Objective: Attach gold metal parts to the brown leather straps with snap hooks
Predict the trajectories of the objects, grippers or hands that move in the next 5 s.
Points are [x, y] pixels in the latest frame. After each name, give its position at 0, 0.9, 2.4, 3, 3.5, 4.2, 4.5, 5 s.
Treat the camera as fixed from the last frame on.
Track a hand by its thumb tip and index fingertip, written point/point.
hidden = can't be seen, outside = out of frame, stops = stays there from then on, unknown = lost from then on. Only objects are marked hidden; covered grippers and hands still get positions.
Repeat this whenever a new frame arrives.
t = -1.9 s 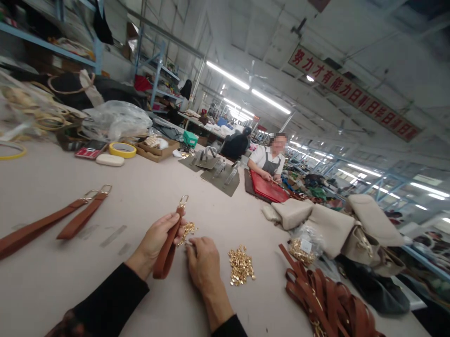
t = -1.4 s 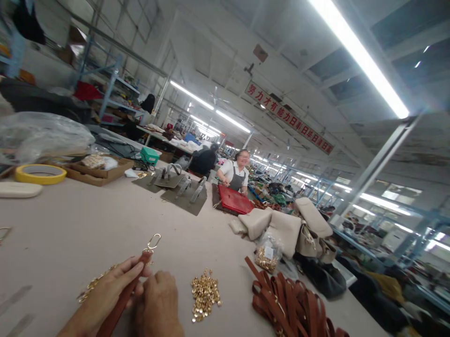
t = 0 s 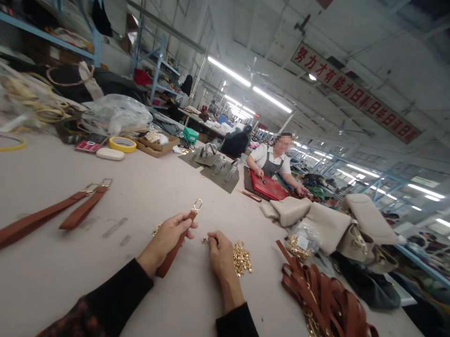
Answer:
brown leather strap with snap hook: [176, 245] [181, 248] [182, 257] [201, 251] [184, 266] [188, 278] [191, 279] [195, 272]
left hand: [195, 220]/[197, 220] [201, 228]/[198, 223] [205, 244]/[210, 249] [201, 254]/[207, 258] [210, 241]/[211, 231] [217, 256]/[213, 256] stops
right hand: [212, 239]/[206, 237] [208, 246]/[203, 248] [201, 245]/[200, 245] [198, 243]/[204, 248] [218, 240]/[218, 236] [255, 269]/[248, 265] [255, 271]/[246, 269] [221, 260]/[220, 258]

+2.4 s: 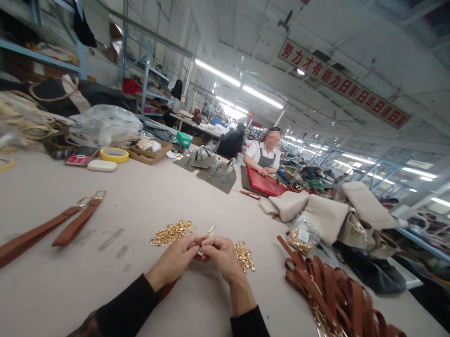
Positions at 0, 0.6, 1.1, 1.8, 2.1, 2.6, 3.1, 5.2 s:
brown leather strap with snap hook: [184, 264] [204, 256] [187, 273] [192, 285] [194, 286] [198, 279] [199, 280] hidden
left hand: [207, 248]/[212, 253] [203, 260]/[210, 263] [212, 245]/[212, 235] [219, 260]/[216, 261] [219, 259]/[216, 264] [218, 257]/[217, 263] [219, 262]/[223, 262] unknown
right hand: [203, 250]/[202, 251] [200, 249]/[207, 253] [220, 244]/[219, 240] [260, 270]/[253, 266] [260, 272]/[251, 270] [224, 264]/[223, 262] [227, 265]/[218, 271] unknown

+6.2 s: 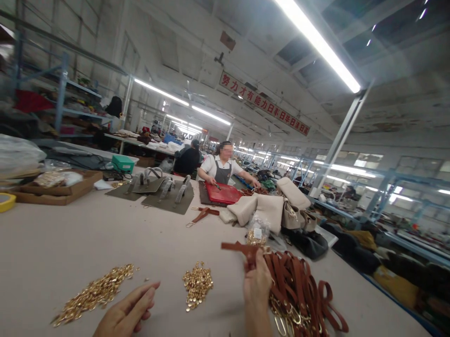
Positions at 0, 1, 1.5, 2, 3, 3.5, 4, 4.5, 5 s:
right hand: [252, 251]/[249, 254] outside/[94, 324] outside/[87, 315] [125, 302]/[121, 303] [138, 295]/[141, 293] [140, 295]/[152, 292] [185, 269]/[187, 259] [186, 277]/[177, 270] [176, 275]/[172, 269]

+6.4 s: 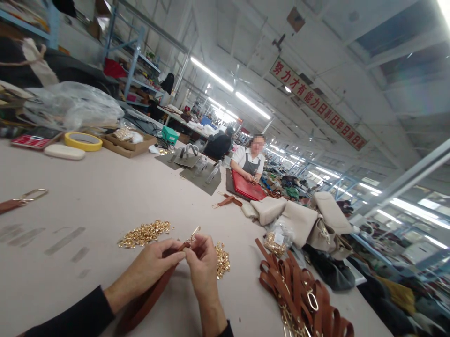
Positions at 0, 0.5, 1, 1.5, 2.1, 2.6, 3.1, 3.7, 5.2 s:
brown leather strap with snap hook: [158, 283] [153, 282] [174, 279] [172, 264] hidden hidden hidden hidden hidden
brown leather strap with snap hook: [10, 205] [10, 205] [10, 205] [10, 205] [10, 205] outside [36, 267] [164, 278] [163, 284]
left hand: [188, 251]/[188, 257] [186, 251]/[187, 256] [196, 246]/[201, 247] [182, 244]/[184, 237] [94, 205]/[89, 192] [2, 207]/outside unknown
right hand: [185, 250]/[193, 241] [178, 249]/[174, 245] [192, 247]/[186, 243] [186, 244]/[180, 250] [287, 249]/[276, 246] [177, 239]/[176, 239] [187, 244]/[180, 249] [205, 255]/[203, 256] [217, 268]/[219, 259]

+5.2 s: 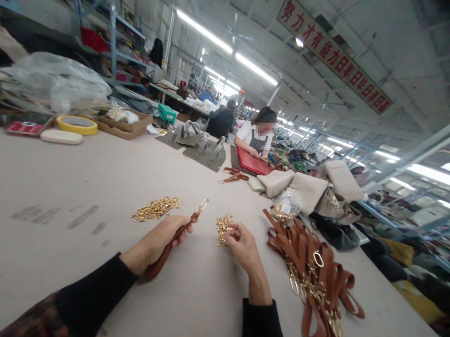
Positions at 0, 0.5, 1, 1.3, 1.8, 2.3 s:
brown leather strap with snap hook: [166, 249] [190, 237] [188, 239] [171, 258] [174, 254] [178, 254]
left hand: [194, 219]/[197, 228] [201, 227]/[200, 236] [199, 224]/[201, 228] [205, 229]/[203, 233] [204, 235]/[206, 239] [204, 236]/[207, 240]
right hand: [226, 235]/[228, 227] [226, 249]/[215, 238] [225, 251]/[217, 242] [217, 238]/[215, 241] [211, 236]/[205, 246] [209, 234]/[213, 229]

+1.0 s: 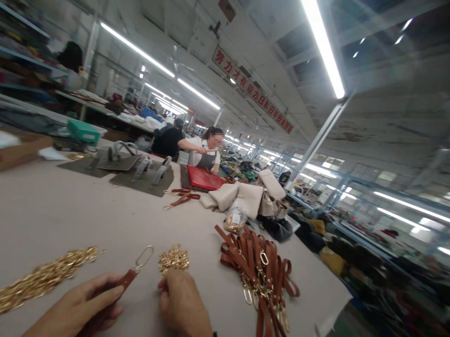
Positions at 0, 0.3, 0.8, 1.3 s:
brown leather strap with snap hook: [105, 304] outside outside [89, 335]
left hand: [130, 274]/[136, 277] [137, 277]/[136, 283] [135, 286]/[139, 291] [134, 288]/[139, 292]
right hand: [173, 293]/[161, 286] [156, 282]/[153, 288] [145, 285]/[135, 302] [143, 282]/[149, 273]

